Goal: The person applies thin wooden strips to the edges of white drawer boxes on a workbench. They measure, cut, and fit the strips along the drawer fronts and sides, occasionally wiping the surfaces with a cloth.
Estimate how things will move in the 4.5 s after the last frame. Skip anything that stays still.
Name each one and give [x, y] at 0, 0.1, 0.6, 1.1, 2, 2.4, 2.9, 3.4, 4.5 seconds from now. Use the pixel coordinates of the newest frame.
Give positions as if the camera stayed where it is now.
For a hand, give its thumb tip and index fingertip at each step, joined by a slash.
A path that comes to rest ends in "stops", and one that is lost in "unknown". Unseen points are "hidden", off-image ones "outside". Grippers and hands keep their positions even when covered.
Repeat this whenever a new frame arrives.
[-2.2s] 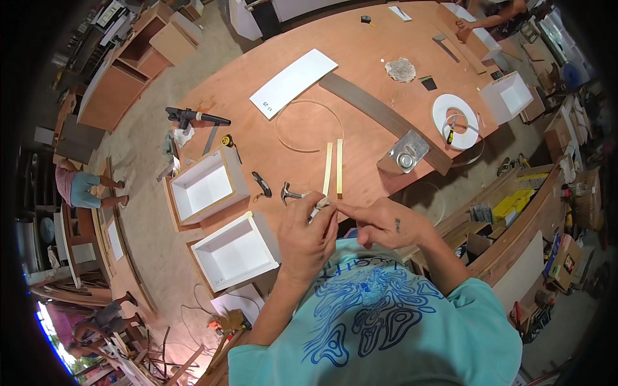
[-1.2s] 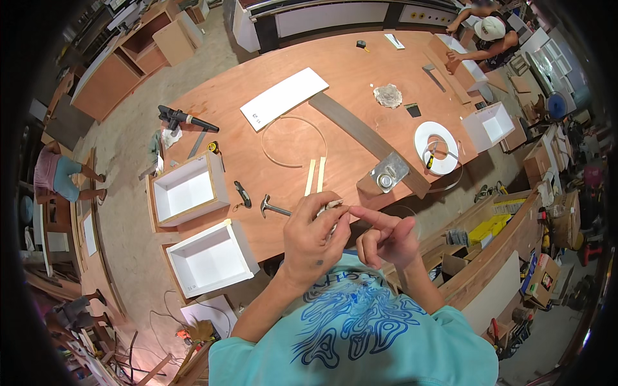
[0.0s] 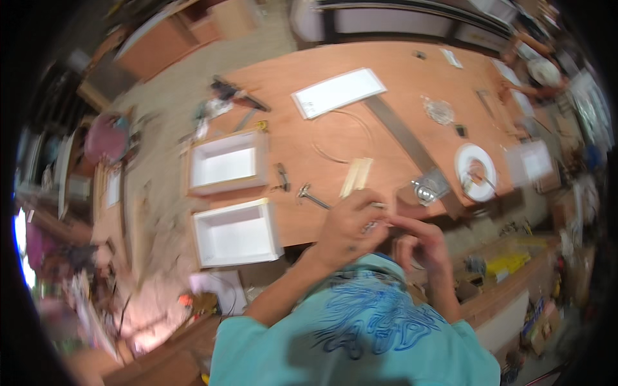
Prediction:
crumpled white rag: [373, 224] [387, 213] [365, 230] [329, 223] [341, 243] [353, 236] [385, 231] [340, 203] [370, 204]
left hand: [383, 226]/[386, 216] [390, 223]/[388, 213] [369, 210]/[368, 209] [315, 198]/[325, 203] [341, 219]/[349, 206] [355, 225]/[366, 215] [377, 218]/[387, 205] [346, 209]/[336, 192] [358, 196]/[356, 181]
right hand: [439, 235]/[388, 218] [439, 234]/[396, 214] [424, 215]/[377, 206] [354, 185]/[349, 188] [353, 195]/[351, 194] [396, 246]/[405, 246] [387, 213]/[384, 193] [357, 203]/[336, 208] [391, 189]/[371, 182]

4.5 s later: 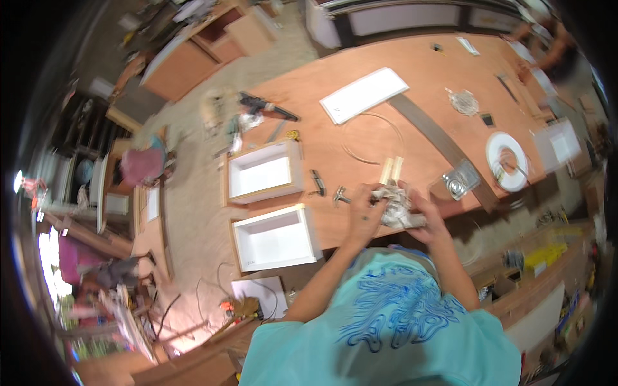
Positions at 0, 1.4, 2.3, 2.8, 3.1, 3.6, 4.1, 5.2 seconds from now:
crumpled white rag: [396, 207] [389, 196] [386, 203] [387, 203] [384, 213] [374, 243] [348, 225] [352, 223]
cream edge banding strip: [386, 171] [386, 171] [386, 171] [386, 171] [386, 171] [386, 171] [386, 171] [329, 170]
left hand: [384, 200]/[380, 185] [367, 190]/[369, 184] [373, 197]/[368, 192] [390, 214]/[380, 194] [386, 223]/[377, 204] [370, 242]/[364, 244] [330, 284]/[328, 287] [338, 189]/[347, 181]
right hand: [415, 190]/[396, 185] [400, 199]/[401, 183] [401, 205]/[398, 187] [398, 204]/[395, 194] [393, 214]/[386, 206] [373, 234]/[372, 238] [356, 224]/[361, 224] [367, 207]/[368, 215]

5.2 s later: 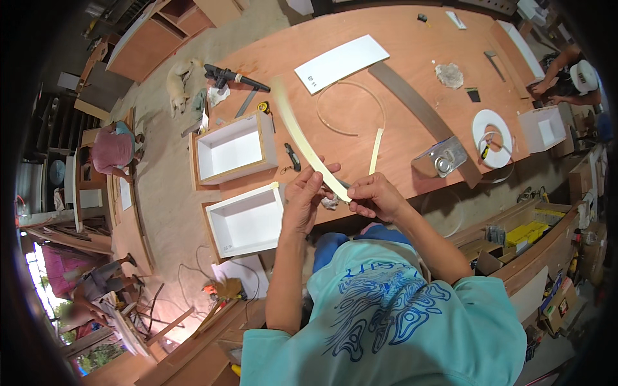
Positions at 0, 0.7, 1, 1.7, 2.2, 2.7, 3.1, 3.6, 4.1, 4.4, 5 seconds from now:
cream edge banding strip: [302, 145] [246, 158] [235, 159] [331, 160] [317, 177] [261, 219] [192, 200] [202, 187] [216, 184] [213, 189] [209, 195]
left hand: [317, 172]/[326, 161] [306, 179]/[303, 157] [285, 173]/[282, 155] [294, 187]/[286, 174] [277, 214]/[268, 201] [247, 223]/[248, 215] [185, 221]/[196, 215] [195, 219]/[192, 216] [194, 213]/[187, 208] [187, 215]/[178, 209] [178, 219]/[173, 206]
right hand: [350, 189]/[351, 198] [365, 197]/[355, 198] [387, 191]/[375, 191] [393, 199]/[390, 184] [357, 148]/[351, 140] [314, 171]/[306, 160] [277, 232]/[279, 232] [316, 278]/[325, 278] [294, 318]/[295, 316] [232, 263]/[234, 254] [202, 218]/[186, 201]

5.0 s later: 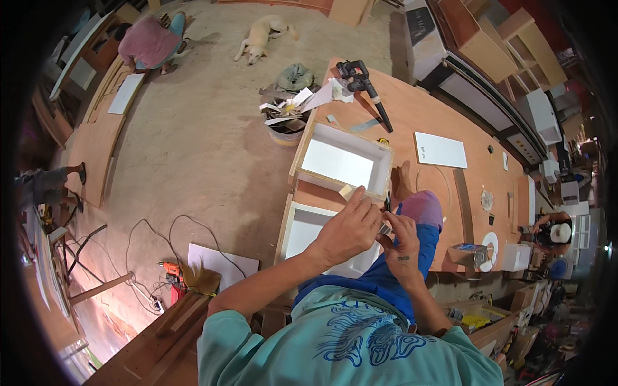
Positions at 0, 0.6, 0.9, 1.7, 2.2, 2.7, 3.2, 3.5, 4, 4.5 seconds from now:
cream edge banding strip: [365, 207] [370, 165] [341, 167] [316, 158] [314, 156] [308, 152] [305, 152] stops
left hand: [369, 226]/[376, 209] [346, 206]/[340, 197] [322, 198]/[318, 194] [309, 183]/[310, 180] [299, 184]/[301, 187] [298, 181]/[300, 184] stops
right hand: [381, 235]/[386, 212] [377, 153]/[373, 152] [356, 135]/[351, 131] [327, 133]/[326, 128] [326, 134]/[326, 126] [320, 129]/[320, 119] [316, 132]/[317, 121] [313, 131]/[314, 124] stops

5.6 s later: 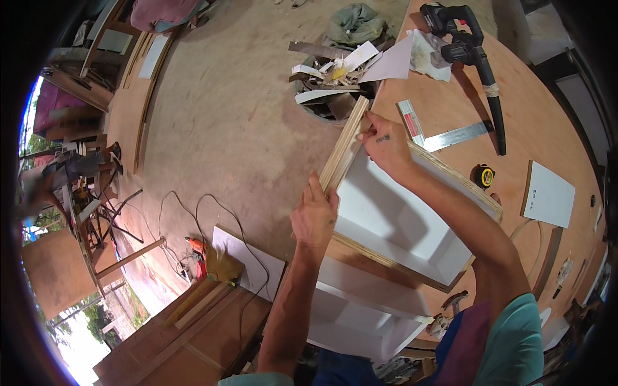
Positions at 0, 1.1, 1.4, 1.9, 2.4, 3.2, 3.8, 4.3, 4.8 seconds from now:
cream edge banding strip: [345, 164] [344, 166] [342, 165] [342, 166] [351, 154] [341, 163] [336, 155] stops
left hand: [334, 188]/[311, 170] [338, 191]/[319, 173] [336, 191]/[318, 173] [337, 190]/[314, 173] [341, 185]/[319, 168] [322, 195]/[321, 177] [314, 198]/[302, 189] [322, 195]/[302, 171] [306, 199]/[305, 182]
right hand: [362, 133]/[363, 119] [364, 130]/[368, 113] [365, 131]/[367, 116] [369, 133]/[357, 116] [374, 161]/[376, 130] [380, 339]/[386, 314] [365, 335]/[368, 316] [368, 335]/[369, 314] [363, 328]/[362, 311]

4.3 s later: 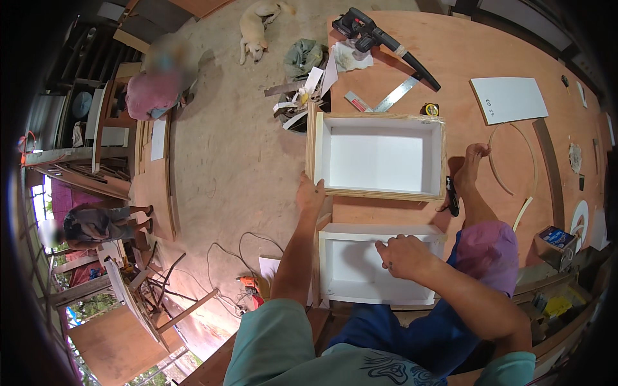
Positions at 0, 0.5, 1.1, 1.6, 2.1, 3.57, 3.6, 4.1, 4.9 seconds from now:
crumpled white rag: hidden hidden hidden hidden hidden [498, 241] [498, 241] [353, 160] [339, 138]
cream edge banding strip: [320, 151] [318, 152] [317, 158] [315, 159] [307, 158] [323, 157] [322, 159] [327, 161] [327, 161]
left hand: [321, 182]/[302, 172] [312, 189]/[307, 179] [321, 139]/[300, 133] [316, 126]/[306, 135] [307, 132]/[293, 128] [314, 166]/[311, 166] [313, 166]/[311, 167] [321, 168]/[324, 177] [324, 173]/[325, 179]
right hand: [388, 262]/[383, 245] [380, 255]/[376, 245] [377, 260]/[377, 254] [374, 262]/[368, 249] [376, 255]/[379, 253] [485, 202]/[490, 192] [488, 202]/[492, 192] [351, 151]/[351, 139] [336, 143]/[332, 138]

